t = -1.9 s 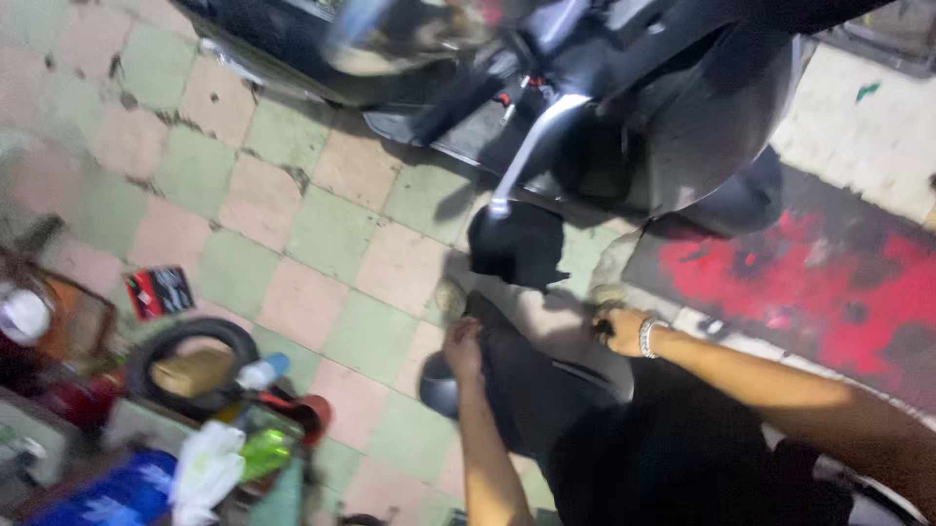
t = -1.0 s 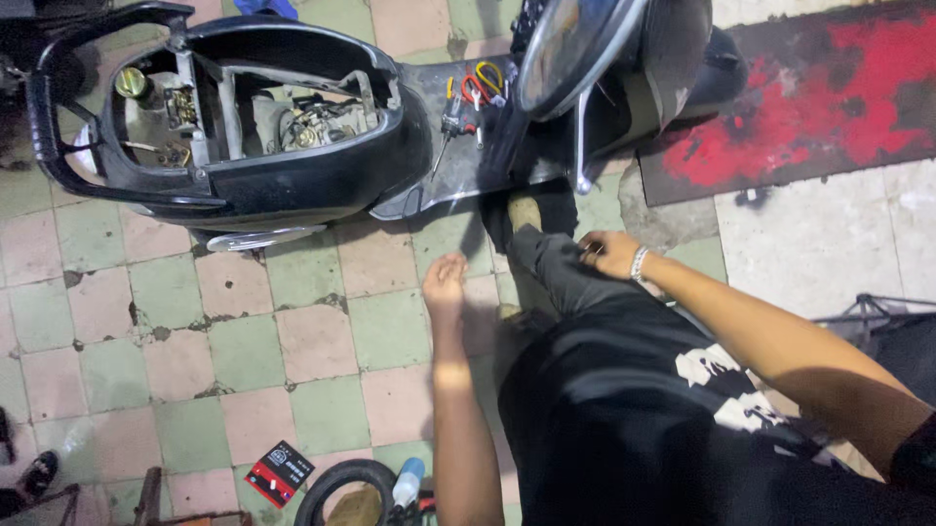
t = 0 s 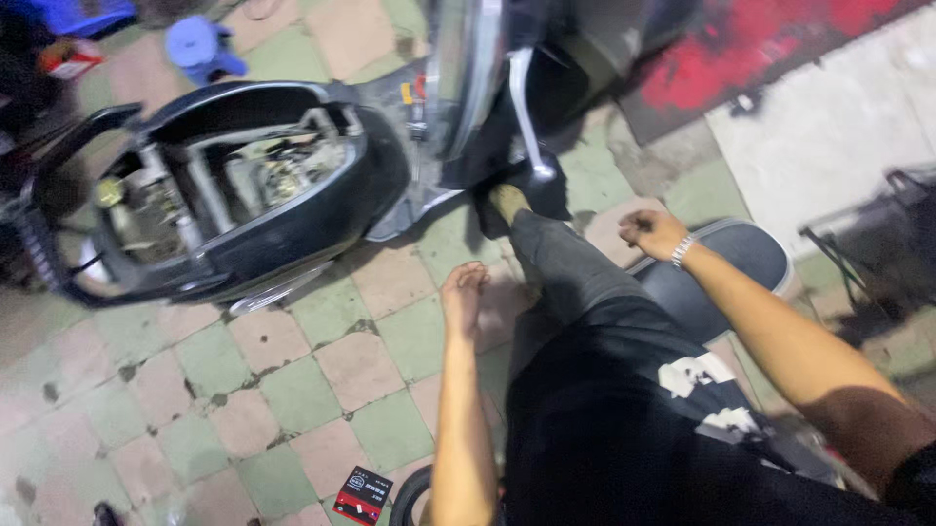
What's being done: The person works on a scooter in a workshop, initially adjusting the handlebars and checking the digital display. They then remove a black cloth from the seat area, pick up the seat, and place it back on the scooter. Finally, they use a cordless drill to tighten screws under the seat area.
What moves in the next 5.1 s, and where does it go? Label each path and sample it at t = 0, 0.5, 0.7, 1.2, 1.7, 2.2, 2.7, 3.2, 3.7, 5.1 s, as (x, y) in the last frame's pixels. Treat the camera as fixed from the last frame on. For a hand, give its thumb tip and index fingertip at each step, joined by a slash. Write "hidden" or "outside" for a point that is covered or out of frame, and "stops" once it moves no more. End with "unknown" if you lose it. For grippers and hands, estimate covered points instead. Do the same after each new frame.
black scooter seat with white piping: (712, 278) (712, 278) (712, 278) (712, 278) (677, 312) (682, 326) (549, 330) (311, 236) (200, 151) (253, 151)
left hand: (480, 273)/(482, 269) (532, 331)/(534, 331) (579, 334)/(579, 333) (651, 356)/(647, 356) (661, 302)/(628, 286) (652, 326)/(616, 299) (485, 402)/(471, 396) (174, 348)/(191, 334) (185, 262)/(225, 243) (257, 236)/(276, 240)
right hand: (623, 234)/(622, 228) (653, 327)/(649, 324) (697, 366)/(693, 359) (743, 385)/(732, 385) (713, 343)/(719, 341) (726, 348)/(728, 339) (589, 308)/(601, 281) (321, 190)/(342, 178) (2, 11)/(106, 24) (94, 127)/(89, 96)

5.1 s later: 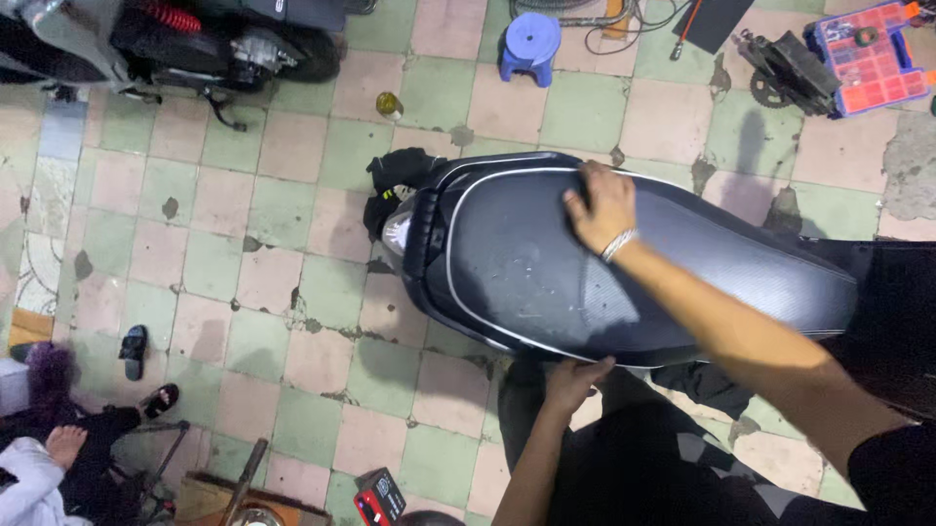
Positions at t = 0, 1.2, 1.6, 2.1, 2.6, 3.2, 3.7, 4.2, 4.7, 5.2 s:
black scooter seat with white piping: (629, 266) (578, 273) (578, 273) (594, 287) (637, 266) (702, 267) (697, 270) (636, 284) (592, 268) (613, 246)
left hand: (610, 364)/(600, 360) (277, 187)/(284, 184) (341, 78)/(348, 78) (476, 24)/(485, 30) (548, 126)/(614, 127) (612, 148)/(701, 171) (605, 164)/(702, 177) (536, 166)/(573, 211) (691, 211)/(655, 224) (731, 137)/(701, 167)
right hand: (568, 195)/(583, 165) (281, 151)/(287, 143) (433, 170)/(444, 174) (475, 237)/(477, 242) (477, 243)/(489, 248) (472, 229)/(451, 241) (480, 240)/(444, 281) (472, 281)/(480, 285) (492, 243)/(475, 279) (477, 237)/(478, 283)

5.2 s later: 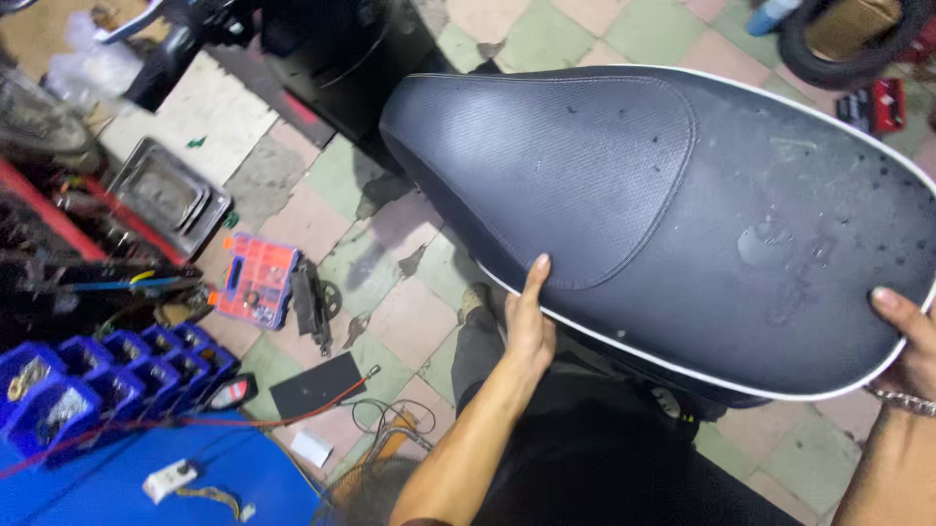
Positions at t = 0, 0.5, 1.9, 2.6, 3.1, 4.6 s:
black scooter seat with white piping: (665, 226) (421, 280) (385, 233) stops
left hand: (543, 263)/(542, 255) (333, 311)/(369, 305) (426, 263)/(427, 262) (312, 263)/(328, 269) (199, 268)/(220, 262) (58, 187)/(62, 199)
right hand: (873, 298)/(861, 255) (484, 285)/(532, 230) (427, 1)/(410, 14) (356, 205)/(357, 226) (200, 218)/(216, 223) (150, 179)/(153, 182)

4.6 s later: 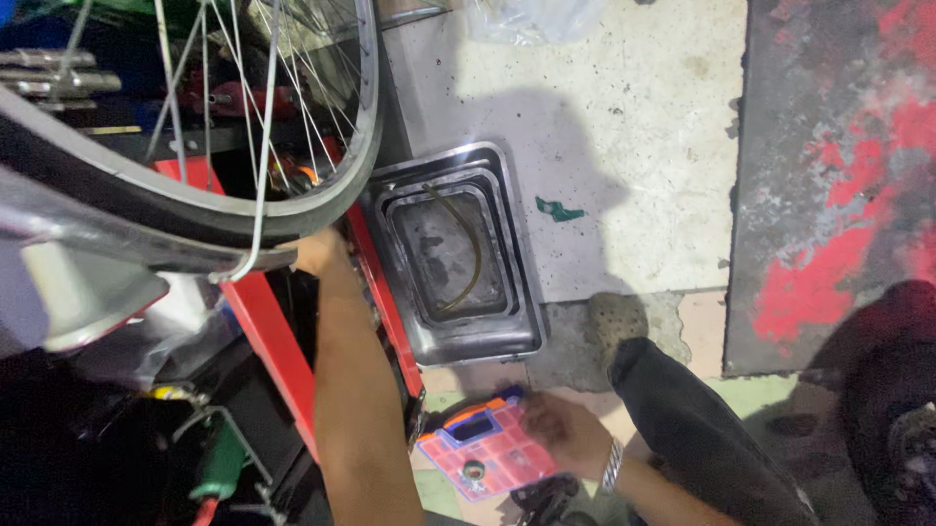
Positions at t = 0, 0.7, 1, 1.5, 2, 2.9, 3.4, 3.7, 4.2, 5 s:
left hand: (298, 194)/(293, 214) outside outside outside outside outside outside outside outside outside
right hand: (530, 427)/(524, 417) outside outside outside outside outside outside outside outside outside

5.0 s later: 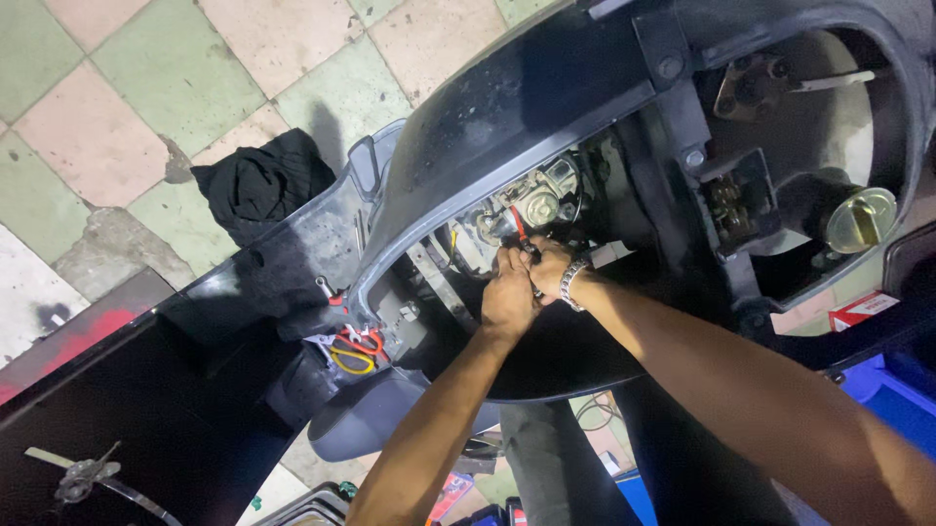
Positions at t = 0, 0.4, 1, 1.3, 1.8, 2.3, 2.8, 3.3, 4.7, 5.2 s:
orange and black can with red nozzle: (535, 282) (534, 285) (534, 286) (533, 288) (551, 287) (583, 265) (569, 269) stops
left hand: (546, 296)/(518, 256) (540, 301)/(511, 251) (543, 302)/(513, 251) (549, 302)/(515, 256) (564, 317)/(526, 258) (493, 172)/(480, 158) (494, 146)/(481, 136) (491, 148)/(479, 139) (468, 137)/(454, 135) (500, 138)/(484, 135)
right hand: (521, 254)/(525, 246) (518, 263)/(528, 248) (521, 258)/(522, 259) (521, 258)/(526, 257) (544, 278)/(547, 244) (601, 265)/(602, 248) (584, 260)/(586, 249) (577, 258)/(584, 244) stops

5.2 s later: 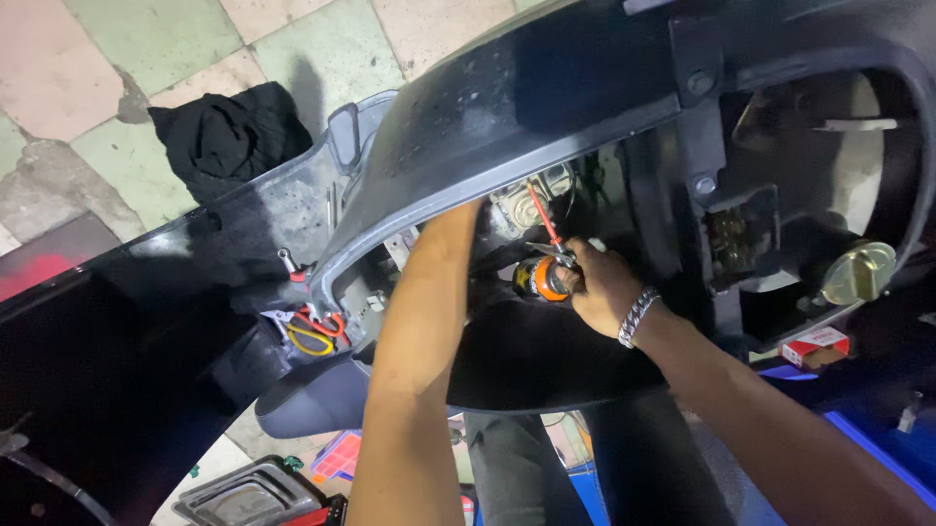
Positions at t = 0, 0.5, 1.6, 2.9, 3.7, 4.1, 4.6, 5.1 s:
orange and black can with red nozzle: (544, 278) (543, 278) (541, 280) (528, 298) (509, 281) (507, 278) stops
left hand: (496, 126)/(480, 121) (484, 124)/(469, 121) (472, 125)/(456, 127) (532, 344)/(501, 258) (511, 317)/(490, 247) (509, 315)/(486, 245) (505, 311)/(484, 239) (503, 311)/(481, 243)
right hand: (560, 268)/(566, 246) (563, 273)/(567, 253) (562, 272)/(565, 257) (534, 283)/(544, 278) (508, 262)/(519, 256) (507, 260)/(515, 250) (505, 263)/(519, 252) (505, 260)/(513, 256)

